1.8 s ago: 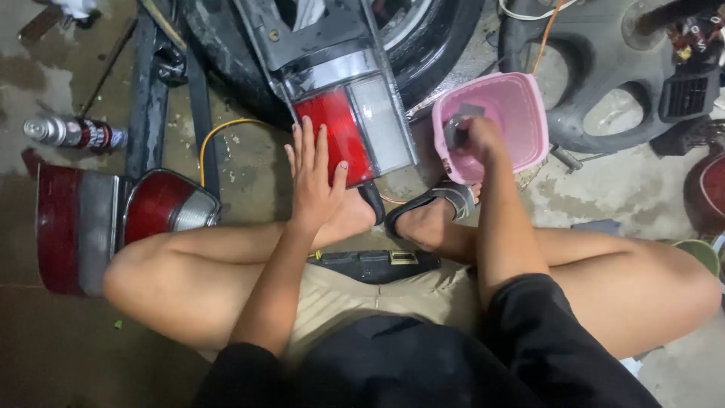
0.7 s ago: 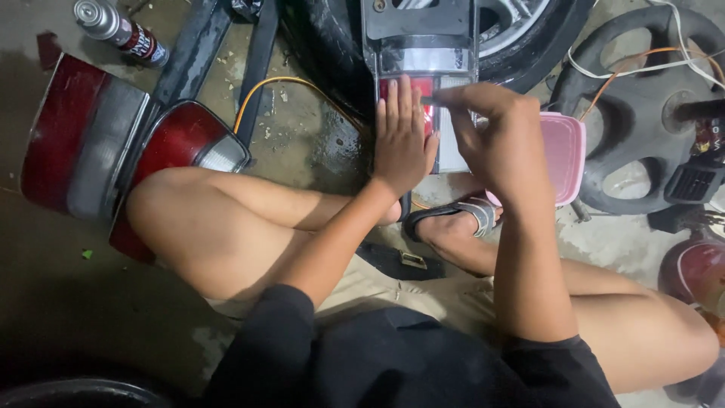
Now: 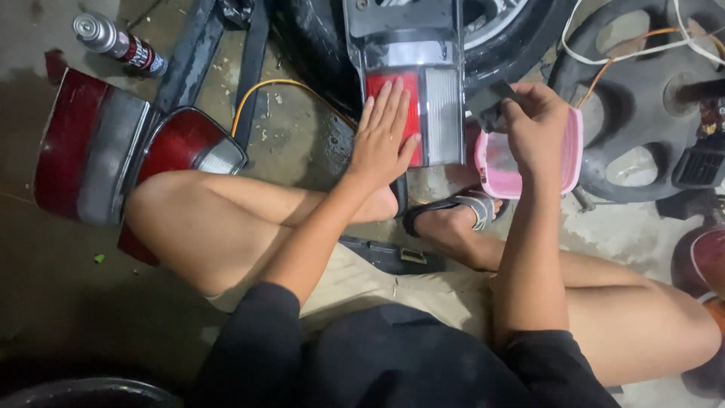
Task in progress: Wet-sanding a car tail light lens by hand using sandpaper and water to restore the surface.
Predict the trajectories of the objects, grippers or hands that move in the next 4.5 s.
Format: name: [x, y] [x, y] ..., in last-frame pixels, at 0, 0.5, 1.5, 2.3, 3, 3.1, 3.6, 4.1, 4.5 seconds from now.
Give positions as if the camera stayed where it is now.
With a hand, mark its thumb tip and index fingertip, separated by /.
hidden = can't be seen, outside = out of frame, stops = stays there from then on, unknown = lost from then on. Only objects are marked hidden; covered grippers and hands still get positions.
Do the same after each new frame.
small dark grey sandpaper piece: [492, 104] [498, 118] [493, 164] [438, 156] [433, 147] [437, 149] [437, 157] [434, 139] [432, 133]
left hand: [419, 147]/[413, 101] [423, 142]/[424, 102] [408, 194]/[395, 145] [416, 150]/[419, 112] [406, 133]/[411, 106] [409, 131]/[413, 108] stops
right hand: [503, 107]/[500, 95] [510, 122]/[511, 111] [488, 171]/[486, 165] [447, 181]/[447, 142] [439, 162]/[427, 132] [441, 168]/[431, 144] [440, 178]/[430, 151] [432, 155]/[425, 134] [430, 146]/[422, 120]

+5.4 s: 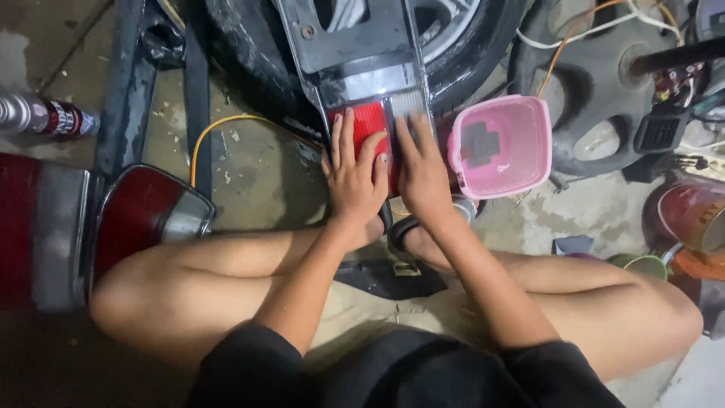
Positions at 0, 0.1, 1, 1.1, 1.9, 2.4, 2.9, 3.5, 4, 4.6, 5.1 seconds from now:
small dark grey sandpaper piece: [409, 128] [413, 145] [404, 105] [402, 101] [410, 91] [404, 94] [424, 94] [413, 119] [412, 143] [417, 158] [417, 158]
right hand: [405, 154]/[400, 118] [412, 170]/[401, 138] [412, 114]/[395, 103] [406, 119]/[396, 109] [417, 95]/[404, 87] [405, 100]/[400, 94] [418, 97]/[414, 93] [422, 141]/[407, 116] [416, 167]/[406, 131] [417, 182]/[404, 150] [416, 177]/[401, 148]

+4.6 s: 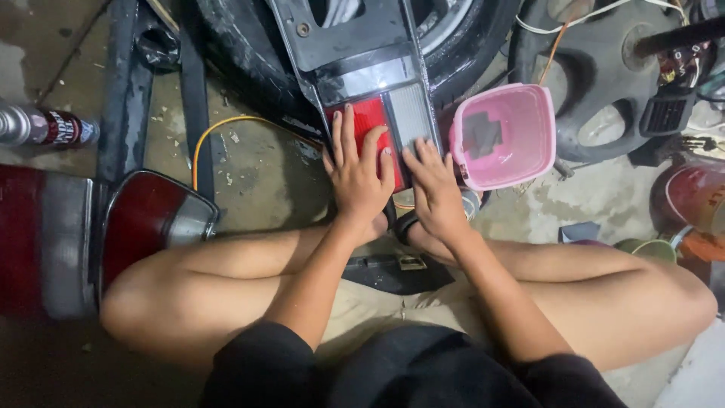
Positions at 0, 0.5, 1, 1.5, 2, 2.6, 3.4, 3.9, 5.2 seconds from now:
small dark grey sandpaper piece: [415, 152] [414, 152] [415, 140] [407, 125] [404, 124] [402, 95] [412, 145] [411, 141] [407, 129]
left hand: [383, 147]/[384, 126] [382, 149]/[382, 128] [380, 147]/[377, 125] [382, 150]/[380, 128] [380, 150]/[378, 128] [380, 148]/[377, 125] [378, 150]/[376, 128] [377, 149]/[373, 128] [374, 140]/[370, 120]
right hand: [416, 176]/[401, 144] [414, 171]/[398, 142] [411, 164]/[396, 135] [407, 147]/[394, 119] [406, 151]/[392, 122] [402, 129]/[388, 94] [411, 171]/[399, 138] [409, 165]/[397, 134] [395, 163]/[393, 125]

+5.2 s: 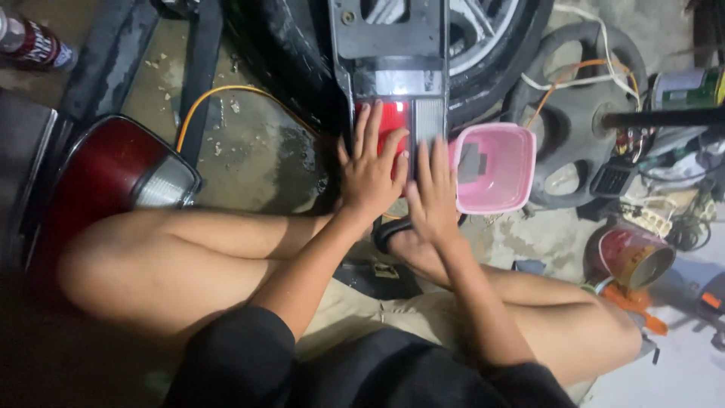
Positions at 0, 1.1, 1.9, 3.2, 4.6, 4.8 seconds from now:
small dark grey sandpaper piece: [431, 150] [429, 155] [431, 181] [434, 175] [429, 139] [426, 180]
right hand: [410, 179]/[418, 142] [403, 194]/[423, 155] [397, 219]/[421, 172] [406, 207]/[423, 167] [404, 173]/[421, 134] [397, 211]/[416, 168]

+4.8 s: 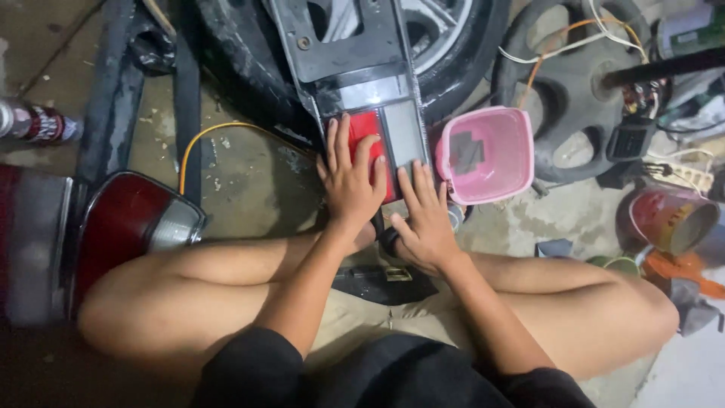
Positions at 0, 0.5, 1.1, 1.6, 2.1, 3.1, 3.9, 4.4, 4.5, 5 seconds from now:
small dark grey sandpaper piece: [409, 173] [405, 152] [401, 145] [406, 151] [407, 149] [403, 146] [405, 142] [432, 189] [416, 175] [407, 149]
right hand: [387, 210]/[396, 164] [380, 194]/[391, 149] [381, 181]/[389, 140] [384, 187]/[393, 144] [381, 186]/[392, 141] [380, 185]/[392, 140] [384, 176]/[393, 134] [440, 194]/[425, 180] [430, 185]/[415, 170] [385, 176]/[402, 150]

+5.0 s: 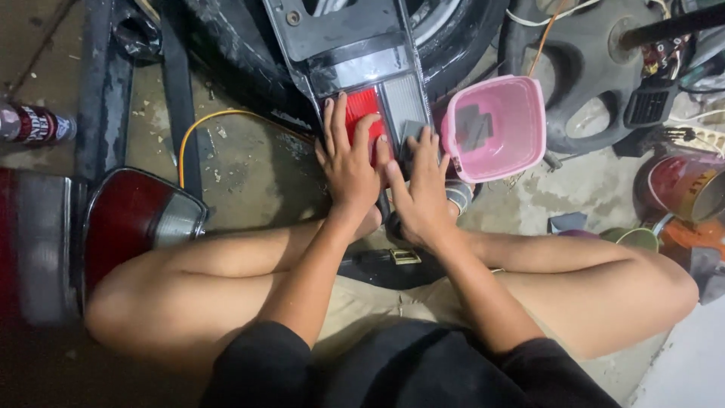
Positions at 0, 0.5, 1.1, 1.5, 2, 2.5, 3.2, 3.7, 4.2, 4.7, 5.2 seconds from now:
small dark grey sandpaper piece: [412, 137] [412, 144] [415, 144] [414, 138] [415, 144] [411, 136] [406, 97] [409, 115] [410, 125] [406, 119] [398, 101]
right hand: [389, 166]/[407, 138] [387, 185]/[402, 139] [400, 180]/[404, 137] [396, 175]/[402, 132] [395, 180]/[402, 137] [393, 174]/[397, 131] [393, 134]/[395, 95] [389, 151]/[398, 105] [395, 164]/[399, 120] [384, 157]/[392, 112] [382, 137]/[387, 98]

